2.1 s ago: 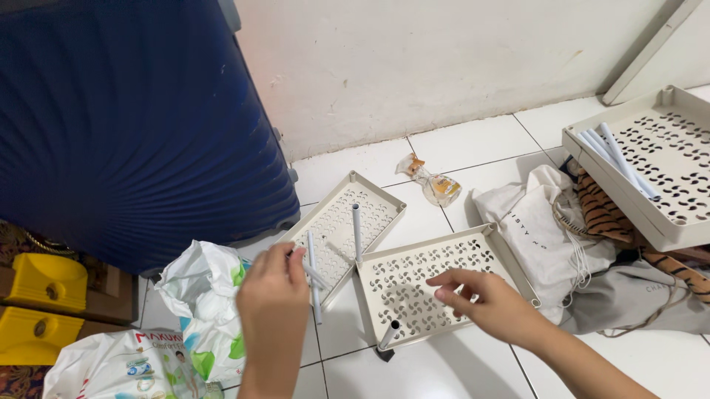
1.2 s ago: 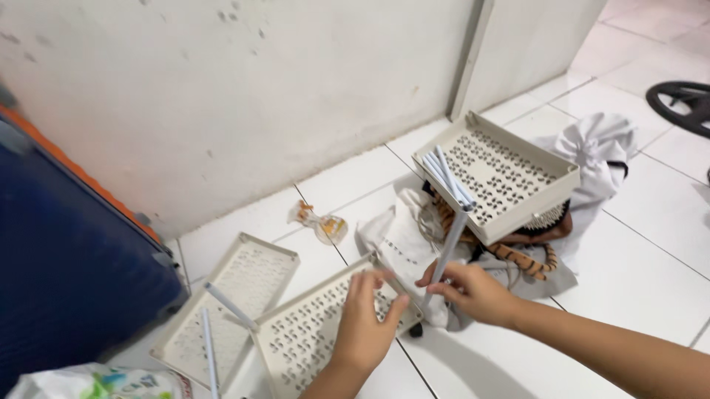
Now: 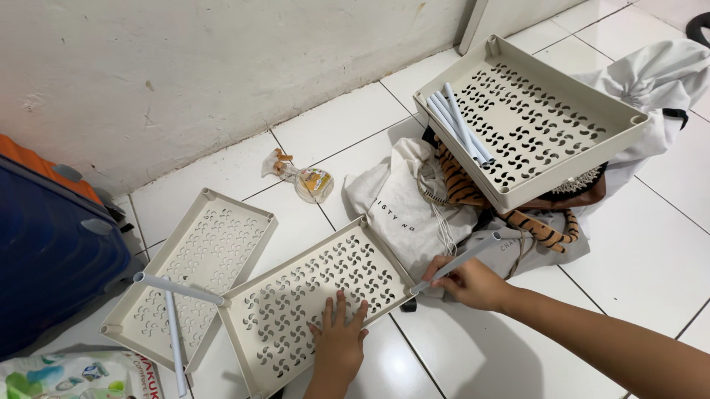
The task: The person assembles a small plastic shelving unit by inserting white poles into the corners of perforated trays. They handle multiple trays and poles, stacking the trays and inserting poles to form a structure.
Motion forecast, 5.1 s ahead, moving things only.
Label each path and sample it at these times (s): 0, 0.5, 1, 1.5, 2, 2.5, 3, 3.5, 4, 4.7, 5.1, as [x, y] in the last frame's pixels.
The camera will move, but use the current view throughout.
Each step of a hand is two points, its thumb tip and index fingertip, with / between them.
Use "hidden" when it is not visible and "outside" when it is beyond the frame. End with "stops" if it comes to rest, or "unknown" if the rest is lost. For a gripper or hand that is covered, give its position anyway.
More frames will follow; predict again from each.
white plastic pole: [455, 263] [440, 281] [405, 264] [461, 306] [442, 311] [452, 256] [447, 270] [442, 308] [430, 308] [413, 309] [432, 330]
left hand: [366, 330]/[366, 304] [367, 330]/[366, 303] [363, 331]/[362, 304] [363, 363]/[359, 326] [358, 359]/[362, 323] [358, 357]/[362, 325] [358, 357]/[363, 321] [358, 355]/[362, 321] [356, 353]/[365, 322] [354, 354]/[364, 324] [361, 368]/[364, 331]
right hand: [433, 284]/[429, 283] [425, 292]/[424, 287] [402, 287]/[408, 283] [435, 319]/[425, 319] [428, 321]/[421, 317] [425, 296]/[424, 292] [477, 288]/[457, 277] [480, 313]/[473, 310] [433, 328]/[438, 333] [443, 307]/[443, 307] [440, 311]/[439, 308]

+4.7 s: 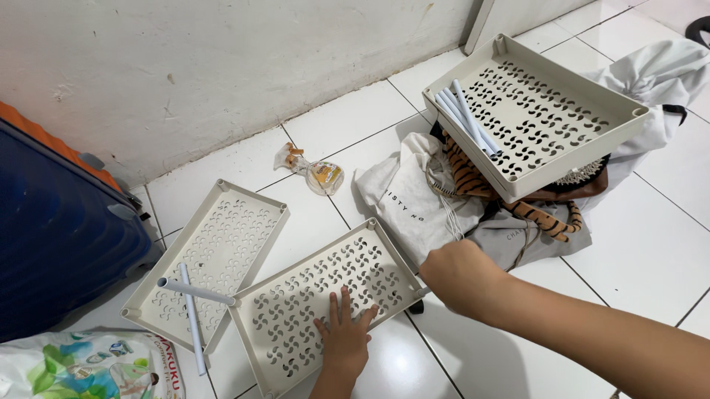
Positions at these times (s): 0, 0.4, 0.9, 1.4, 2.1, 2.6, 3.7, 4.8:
white plastic pole: [424, 292] [440, 307] [462, 327] stops
white plastic pole: [193, 319] [193, 319] [193, 319] [189, 318] [149, 185] [384, 236] [438, 217] [408, 221]
left hand: [366, 337]/[375, 309] [374, 349]/[376, 315] [268, 293]/[257, 294] [208, 362]/[200, 357] [148, 266]/[154, 249] [366, 301]/[369, 280] [364, 365]/[350, 294] [366, 356]/[352, 289]
right hand: [453, 286]/[453, 286] [451, 290]/[450, 287] [405, 333]/[383, 324] [398, 364]/[367, 347] [389, 389]/[355, 377] [412, 259]/[381, 219] [423, 228]/[419, 227] [394, 233]/[399, 227]

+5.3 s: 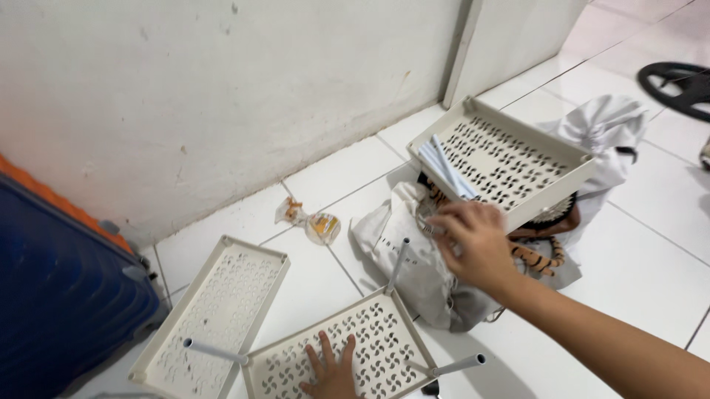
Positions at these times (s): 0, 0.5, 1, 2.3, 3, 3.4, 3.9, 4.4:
perforated beige tray: [215, 319] [215, 319] [215, 319] [220, 327] [228, 308] [222, 265] [365, 275] [375, 272]
perforated beige tray: [499, 162] [498, 176] [500, 176] [395, 219] [373, 215] [370, 220] [350, 211] [330, 203]
left hand: [368, 396]/[350, 339] [371, 377]/[350, 343] [379, 365]/[358, 323] outside/[211, 389] [180, 396]/[172, 379] [120, 386]/[120, 367] outside [140, 395]/[117, 358]
right hand: [434, 240]/[432, 225] [540, 203]/[583, 191] [538, 198]/[610, 186] [420, 277]/[419, 258] [401, 264]/[392, 248] [409, 224]/[401, 211] [447, 180]/[439, 203] [438, 194]/[434, 201]

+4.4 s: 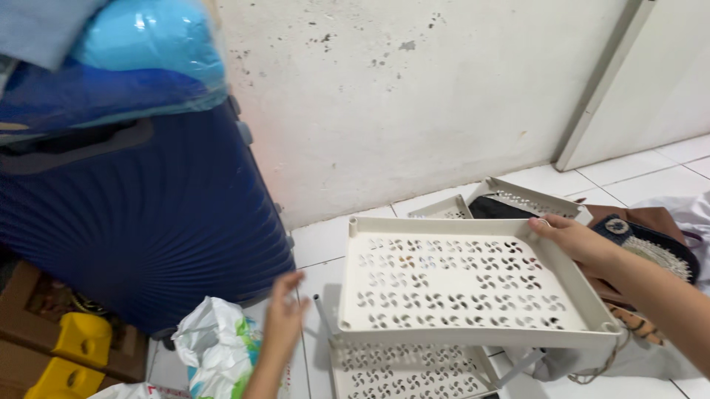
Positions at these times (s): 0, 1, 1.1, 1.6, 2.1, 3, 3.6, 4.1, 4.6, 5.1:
perforated beige tray: [464, 279] [480, 300] [479, 301] [460, 305] [458, 299] [456, 304] [460, 306] [458, 293] [441, 273] [434, 286]
left hand: [310, 296]/[303, 270] [347, 274]/[350, 264] [346, 274]/[350, 264] [346, 272]/[352, 266] [346, 270]/[350, 270] [346, 271]/[351, 267] [348, 272]/[354, 267] [323, 272]/[332, 266] [333, 314]/[341, 315] [327, 311]/[340, 311]
right hand: [531, 221]/[528, 229] [515, 227]/[513, 234] [515, 229]/[514, 236] [399, 261]/[384, 236] [339, 256]/[345, 259] [338, 258]/[345, 259] [334, 275]/[344, 268] [342, 252]/[354, 243] [323, 271]/[319, 257] [326, 320]/[316, 293]

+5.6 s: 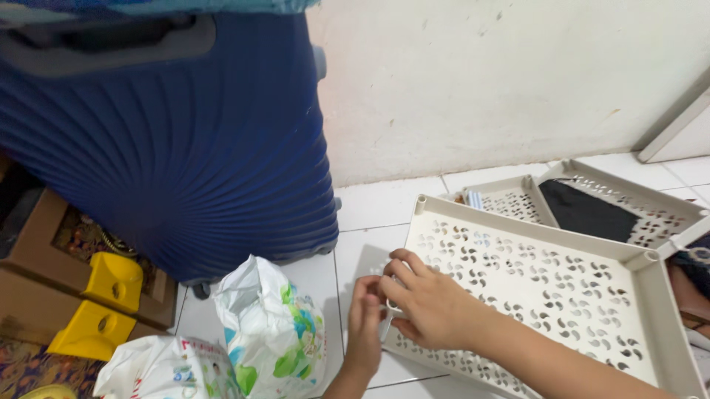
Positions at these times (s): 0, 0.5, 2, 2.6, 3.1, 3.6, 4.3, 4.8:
perforated beige tray: [532, 297] [546, 322] [543, 317] stops
left hand: [369, 290]/[384, 284] [404, 266]/[410, 249] [414, 271]/[419, 272] stops
right hand: [398, 322]/[385, 286] [423, 238]/[428, 233] [412, 256]/[427, 264] [412, 254]/[432, 267] [413, 252]/[427, 264] [413, 255]/[436, 263] stops

